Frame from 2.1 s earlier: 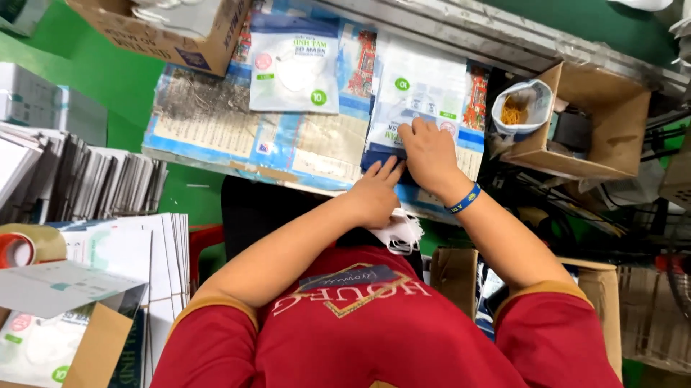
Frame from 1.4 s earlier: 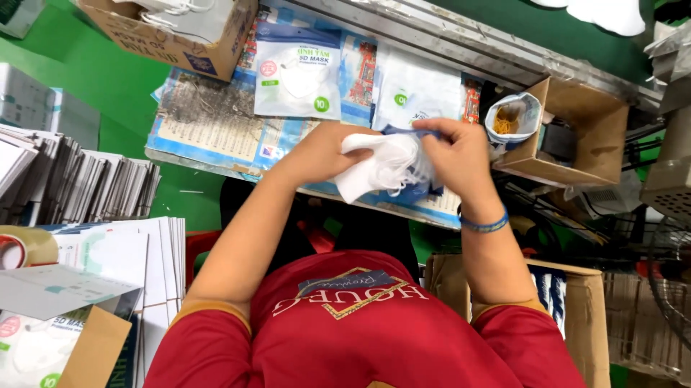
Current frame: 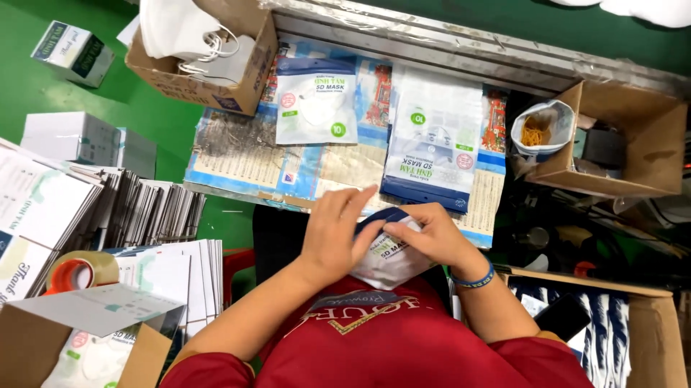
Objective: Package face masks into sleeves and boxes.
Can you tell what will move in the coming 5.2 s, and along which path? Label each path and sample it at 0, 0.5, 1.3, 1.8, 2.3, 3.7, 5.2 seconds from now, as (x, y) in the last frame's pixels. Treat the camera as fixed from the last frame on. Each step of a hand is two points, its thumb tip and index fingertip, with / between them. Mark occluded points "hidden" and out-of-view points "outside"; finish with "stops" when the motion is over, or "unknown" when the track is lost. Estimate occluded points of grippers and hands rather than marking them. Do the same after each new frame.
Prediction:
blue and white mask pouch: (389, 250) (388, 250) (339, 124) (307, 67) (330, 64) stops
blue and white mask pouch: (434, 149) (434, 149) (434, 149) (434, 149) (434, 149) (434, 149) (462, 135)
bunch of white masks: hidden hidden hidden outside outside (312, 223) (390, 161)
left hand: (377, 225)/(376, 199) (380, 241)/(372, 222) (301, 89)/(296, 85) (315, 38)/outside outside (345, 201)/(353, 182) (393, 147)/(393, 141)
right hand: (390, 231)/(384, 224) (393, 227)/(392, 225) (384, 92)/(383, 92) outside outside (440, 169)/(437, 158) (409, 148)/(410, 124)

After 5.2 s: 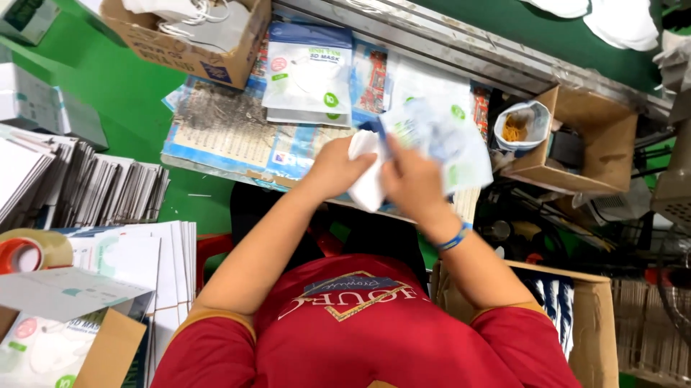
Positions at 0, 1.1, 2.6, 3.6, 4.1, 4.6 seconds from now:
blue and white mask pouch: (437, 151) (367, 206) (341, 136) (307, 81) (289, 52) (289, 52)
bunch of white masks: (559, 6) (559, 6) (559, 6) outside (374, 42) (307, 181)
left hand: (371, 157)/(370, 151) (356, 193)/(354, 170) (310, 80)/(313, 74) outside (350, 73)/outside (296, 184)/(295, 151)
right hand: (389, 162)/(391, 137) (369, 190)/(364, 187) (379, 101)/(375, 95) outside (396, 80)/(374, 68) (306, 189)/(318, 162)

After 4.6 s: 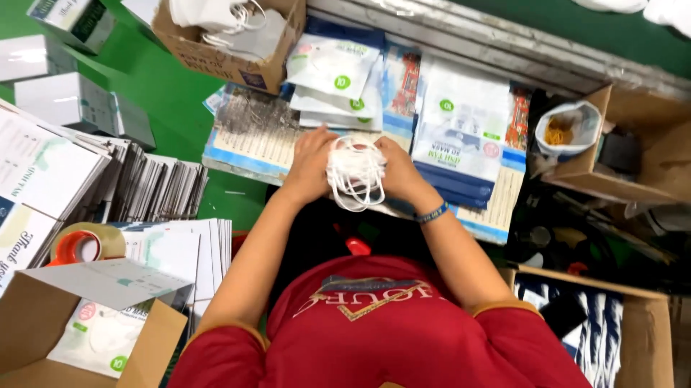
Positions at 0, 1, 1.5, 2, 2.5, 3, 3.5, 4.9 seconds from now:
blue and white mask pouch: (459, 145) (474, 142) (485, 171) (475, 177) (406, 245) (408, 237) (391, 199) (349, 43)
bunch of white masks: (355, 170) (463, 242) (473, 221) (415, 178) hidden hidden hidden hidden
bunch of white masks: (610, 5) (610, 5) (610, 5) (610, 5) (610, 5) (610, 5) (610, 5) outside
left hand: (344, 173)/(344, 143) (444, 232)/(446, 215) (452, 217)/(453, 206) (423, 174)/(425, 166) (397, 266)/(399, 252) (404, 241)/(403, 215) (361, 144)/(360, 140) outside
right hand: (353, 179)/(364, 153) (479, 184)/(481, 178) (488, 160)/(477, 153) (421, 198)/(433, 161) (391, 268)/(391, 235) (427, 214)/(425, 198) (455, 169)/(450, 171) outside

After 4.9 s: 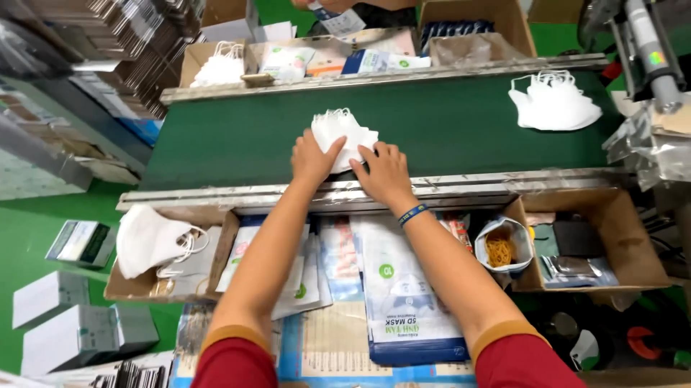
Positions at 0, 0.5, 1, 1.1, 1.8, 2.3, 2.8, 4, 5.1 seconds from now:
blue and white mask pouch: (412, 307) (412, 307) (412, 307) (412, 307) (412, 307) (427, 315) (410, 371) outside outside
bunch of white masks: (343, 140) (271, 332) outside outside outside outside outside hidden hidden
left hand: (341, 145)/(313, 141) (293, 327)/(281, 283) (290, 378)/(275, 336) (288, 371)/(278, 338) outside/(297, 387) outside (352, 381)/(359, 358) outside outside
right hand: (352, 163)/(359, 148) (323, 338)/(308, 289) (293, 373)/(294, 347) (303, 362)/(310, 339) (429, 352)/(424, 335) (424, 338)/(412, 328) (394, 356)/(383, 341) outside outside

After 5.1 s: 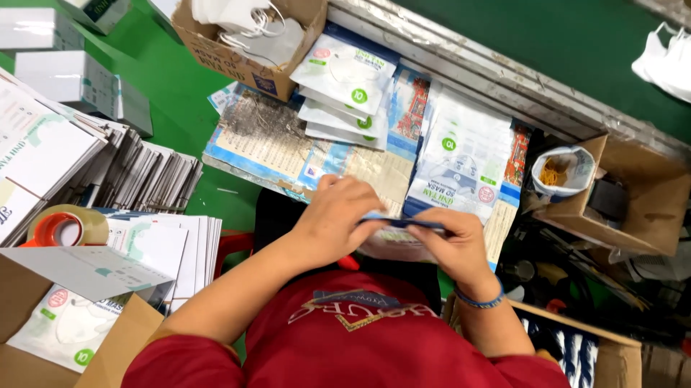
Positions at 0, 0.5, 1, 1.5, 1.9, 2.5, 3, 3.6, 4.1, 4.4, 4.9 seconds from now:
white cardboard box: (70, 318) (70, 318) (70, 318) (70, 318) (70, 318) (70, 318) (70, 318) (24, 347) (77, 327) (70, 319) (54, 329)
blue and white mask pouch: (345, 135) (346, 124) (347, 113) (347, 103) hidden hidden hidden hidden hidden hidden hidden
blue and white mask pouch: (337, 105) (341, 113) (345, 121) (348, 128) hidden hidden hidden hidden hidden hidden hidden
blue and white mask pouch: (345, 69) (348, 95) (350, 118) (352, 139) hidden hidden hidden hidden hidden hidden hidden
blue and white mask pouch: (397, 235) (362, 53) (344, 77) (357, 151) (340, 140) (19, 348) (74, 296) (48, 312) hidden hidden hidden
left hand: (377, 226)/(375, 215) (337, 20)/outside (336, 87)/(294, 56) (322, 168)/(290, 79) (326, 172)/(289, 117) outside (84, 296)/(28, 278) (55, 322)/outside (203, 334)/(132, 310) (118, 331)/(79, 331) (87, 333)/(21, 344)
right hand: (420, 228)/(417, 220) (415, 15)/(421, 31) (360, 65)/(354, 69) (366, 162)/(372, 121) (346, 172)/(352, 134) (267, 292)/(233, 270) (389, 217)/(365, 187) (352, 227)/(325, 194) (121, 299)/(97, 274) (113, 273)/(125, 276) (117, 315)/(58, 287)

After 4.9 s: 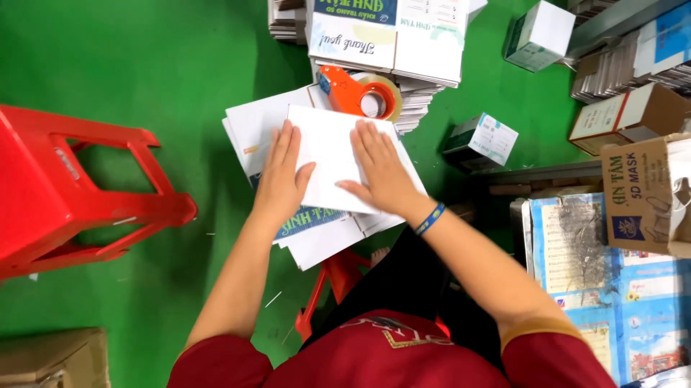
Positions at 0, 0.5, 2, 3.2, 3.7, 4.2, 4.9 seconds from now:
white cardboard box: (337, 158) (334, 157) (319, 175) (319, 175) (319, 171) (323, 167) (336, 156)
orange tape dispenser: (360, 95) (356, 94) (357, 157) (348, 163) (349, 164) (415, 171) (435, 142)
left hand: (312, 169)/(290, 127) (295, 161)/(292, 135) (305, 116)/(322, 137) (275, 132)/(274, 137) (277, 143)/(271, 115) (284, 137)/(269, 105) (291, 140)/(280, 109)
right hand: (342, 186)/(356, 132) (364, 118)/(366, 104) (375, 158)/(374, 161) (338, 157)/(381, 172) (336, 153)/(383, 166) (409, 167)/(447, 177) (434, 127)/(445, 139)

